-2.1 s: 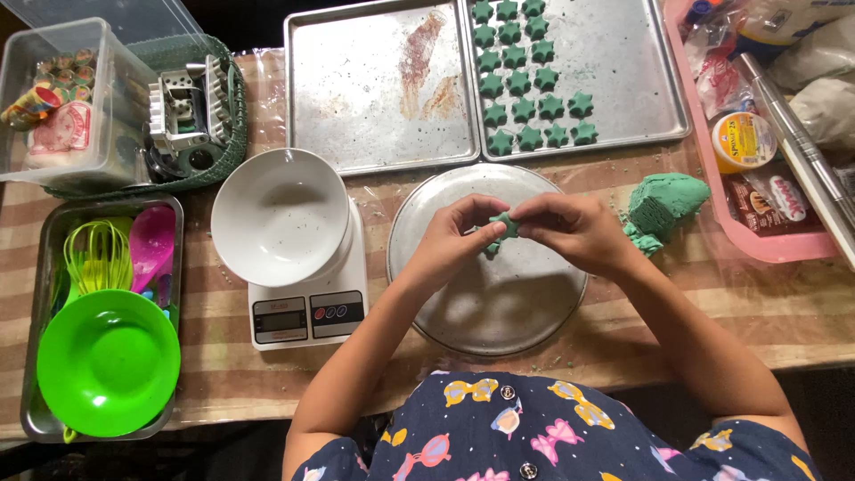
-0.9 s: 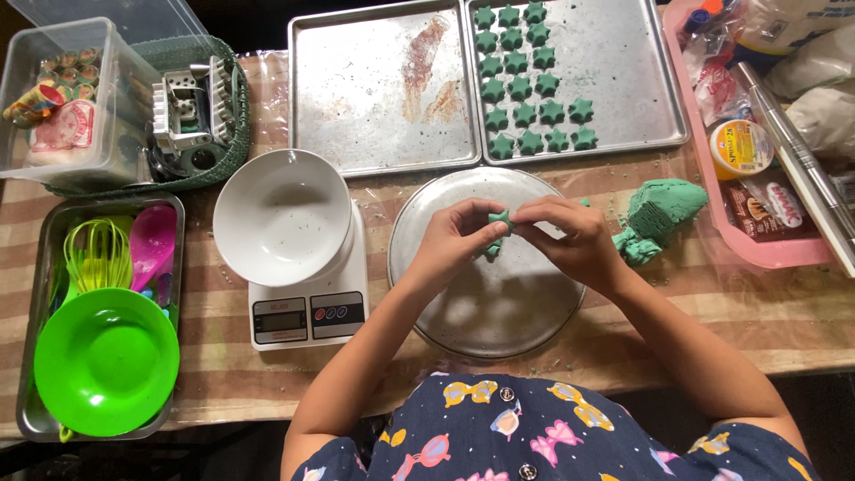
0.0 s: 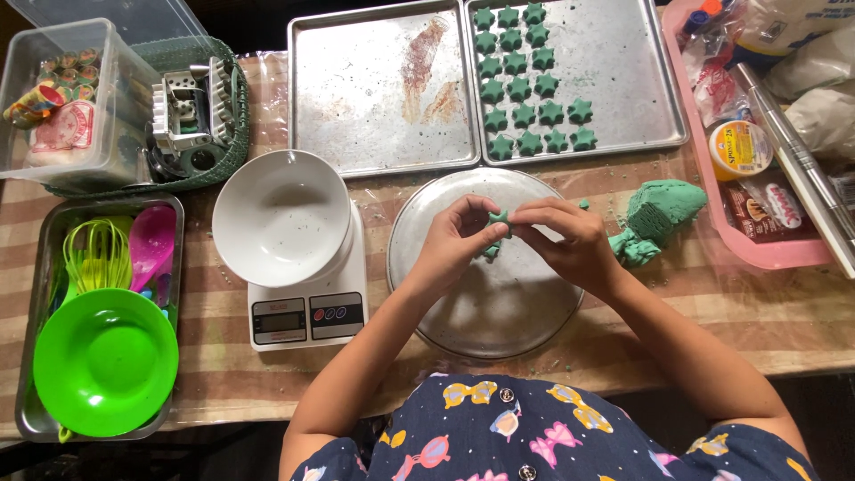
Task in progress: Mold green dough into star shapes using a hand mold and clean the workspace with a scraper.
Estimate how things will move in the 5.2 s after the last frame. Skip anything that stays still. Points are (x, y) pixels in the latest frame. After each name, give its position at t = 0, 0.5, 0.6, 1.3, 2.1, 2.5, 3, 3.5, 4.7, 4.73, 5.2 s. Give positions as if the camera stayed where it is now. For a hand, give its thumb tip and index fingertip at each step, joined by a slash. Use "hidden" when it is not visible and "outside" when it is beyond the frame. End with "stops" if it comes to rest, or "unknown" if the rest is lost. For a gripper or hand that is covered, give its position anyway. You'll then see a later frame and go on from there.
green dough star: (500, 218) (497, 217) (495, 215) (498, 218) (500, 218) (510, 216) (514, 219) (512, 223) (511, 223) (510, 222) (588, 124)
left hand: (508, 228)/(498, 213) (506, 225)/(501, 209) (500, 221)/(494, 206) (505, 226)/(497, 209) (510, 229)/(504, 210) (512, 231)/(505, 206) (513, 229)/(508, 210) (511, 229)/(509, 218) (511, 229)/(507, 209) (511, 228)/(507, 209) (496, 255)/(496, 226)
right hand: (511, 223)/(509, 221) (518, 220)/(513, 215) (517, 224)/(515, 215) (515, 224)/(511, 214) (517, 229)/(512, 223) (515, 224)/(511, 202) (512, 234)/(510, 207) (508, 236)/(506, 209) (514, 233)/(509, 207) (516, 231)/(511, 206) (607, 133)/(600, 111)

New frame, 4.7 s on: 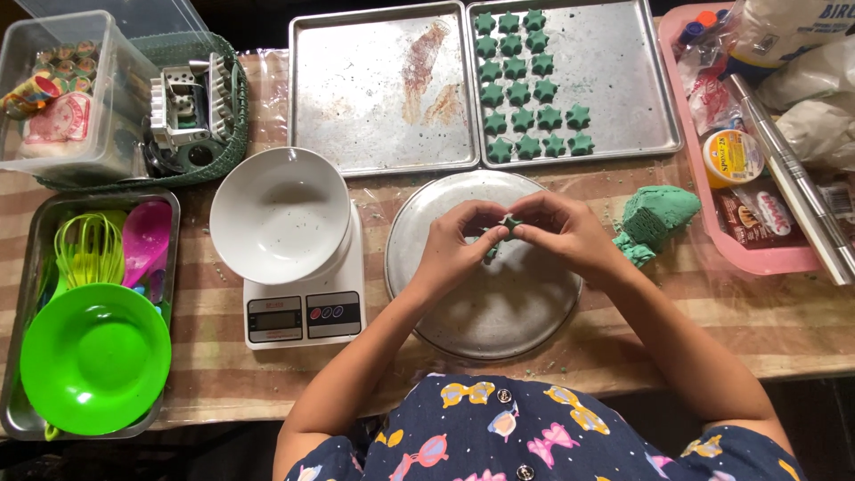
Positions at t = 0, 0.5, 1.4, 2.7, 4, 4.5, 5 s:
green dough star: (510, 223) (589, 129) (572, 90) stops
green dough star: (490, 253) (490, 253) (490, 240) (503, 241) (504, 223) stops
left hand: (510, 230)/(507, 211) (494, 257)/(495, 228) (494, 259)/(499, 224) (509, 244)/(507, 210) (504, 231)/(501, 214) stops
right hand: (515, 233)/(510, 208) (607, 138)/(601, 117) (578, 85)/(575, 77) (510, 237)/(504, 229) (527, 209)/(522, 201) (519, 246)/(513, 223) (527, 216)/(522, 206)

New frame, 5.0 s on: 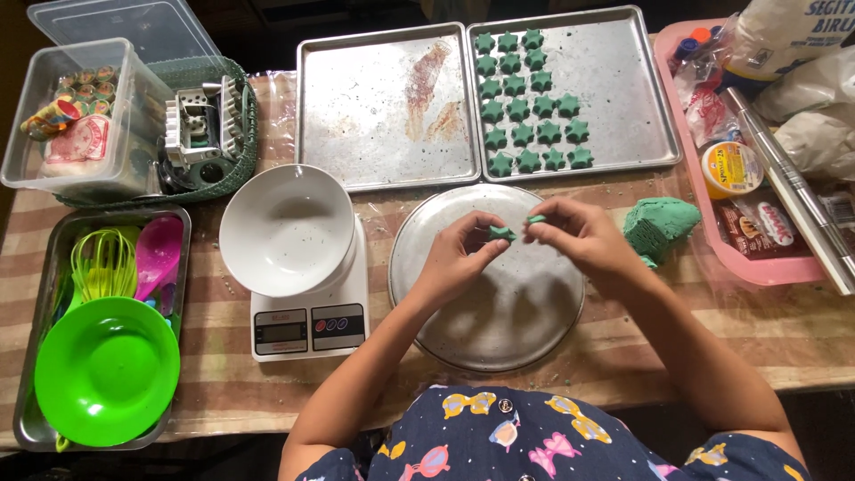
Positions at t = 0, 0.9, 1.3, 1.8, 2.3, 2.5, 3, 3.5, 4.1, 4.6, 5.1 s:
right hand: (527, 227)/(522, 217) (519, 248)/(513, 234) (519, 239)/(510, 232) (517, 241)/(513, 235) (557, 235)/(549, 223) (544, 232)/(539, 230) (518, 241)/(515, 234) (536, 220)/(530, 219) (516, 247)/(509, 228) (530, 227)/(522, 222) (523, 242)/(513, 226)

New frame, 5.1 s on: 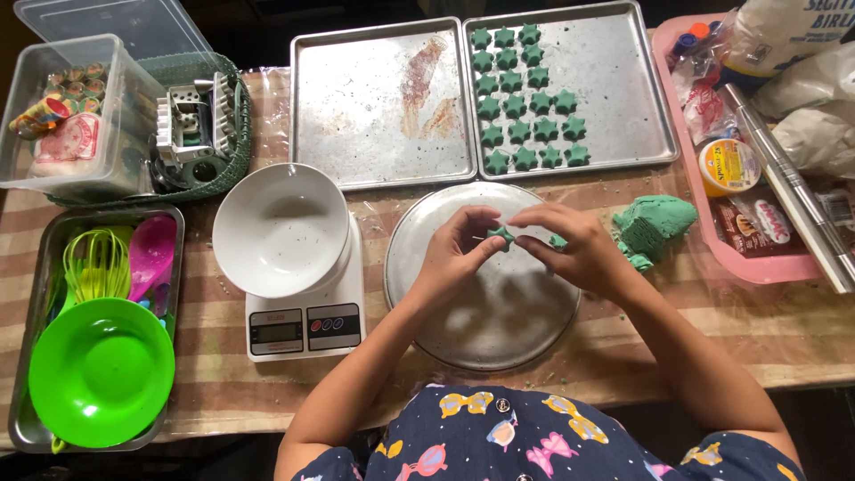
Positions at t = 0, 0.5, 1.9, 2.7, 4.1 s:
right hand: (519, 240)/(509, 224) (515, 246)/(507, 238) (526, 230)/(524, 215) stops

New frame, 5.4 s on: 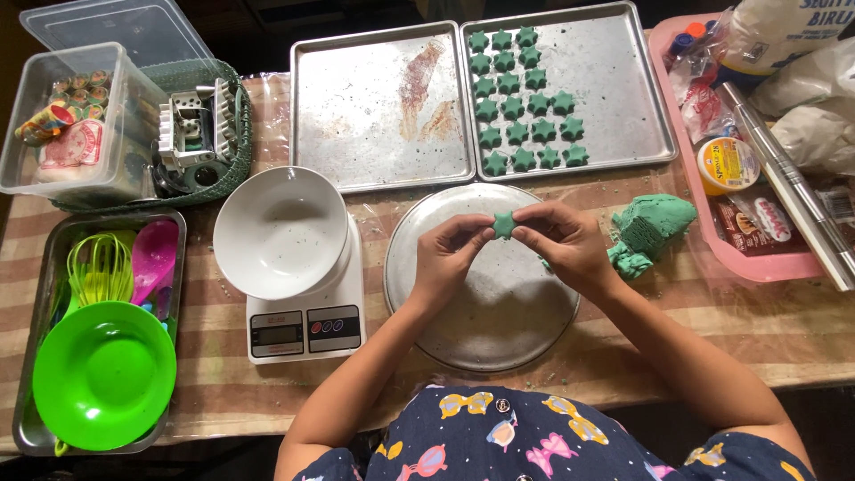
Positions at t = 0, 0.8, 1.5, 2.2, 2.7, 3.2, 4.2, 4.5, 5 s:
green dough star: (502, 224) (508, 230) (508, 234) (509, 235) (508, 236) (625, 92) (553, 71) stops
left hand: (493, 230)/(491, 219) (503, 240)/(495, 219) (508, 243)/(499, 225) (508, 243)/(500, 226) (495, 229)/(492, 220) (477, 258)/(480, 244) (478, 265)/(481, 251) stops
right hand: (517, 232)/(518, 216) (510, 237)/(515, 209) (504, 251)/(504, 221) (504, 249)/(500, 223) (515, 245)/(506, 224) (628, 100)/(629, 84) (560, 67)/(560, 67) (566, 82)/(562, 61) (561, 78)/(561, 64)

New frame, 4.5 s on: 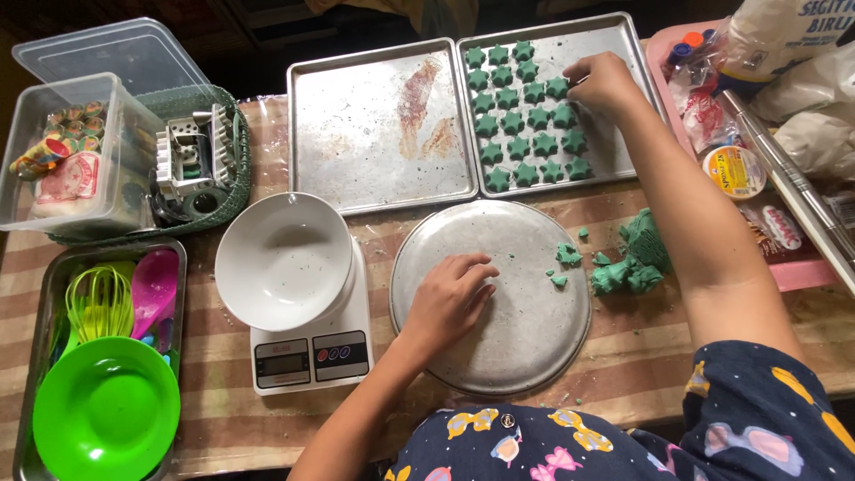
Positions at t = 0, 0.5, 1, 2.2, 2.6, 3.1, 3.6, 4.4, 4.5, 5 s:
clump of green dough scraps: (624, 275) (624, 275) (624, 275) (607, 281) (631, 282) (665, 283) (663, 283) (644, 296) (643, 298) (638, 319)
right hand: (569, 96)/(563, 76) (563, 93)/(563, 79) (573, 89)/(572, 69) (594, 292)/(593, 255) (572, 302)/(568, 262) (586, 280)/(576, 254) (584, 281)/(597, 281) (631, 292)/(627, 273) (631, 289)/(626, 277) (628, 310)/(612, 277)

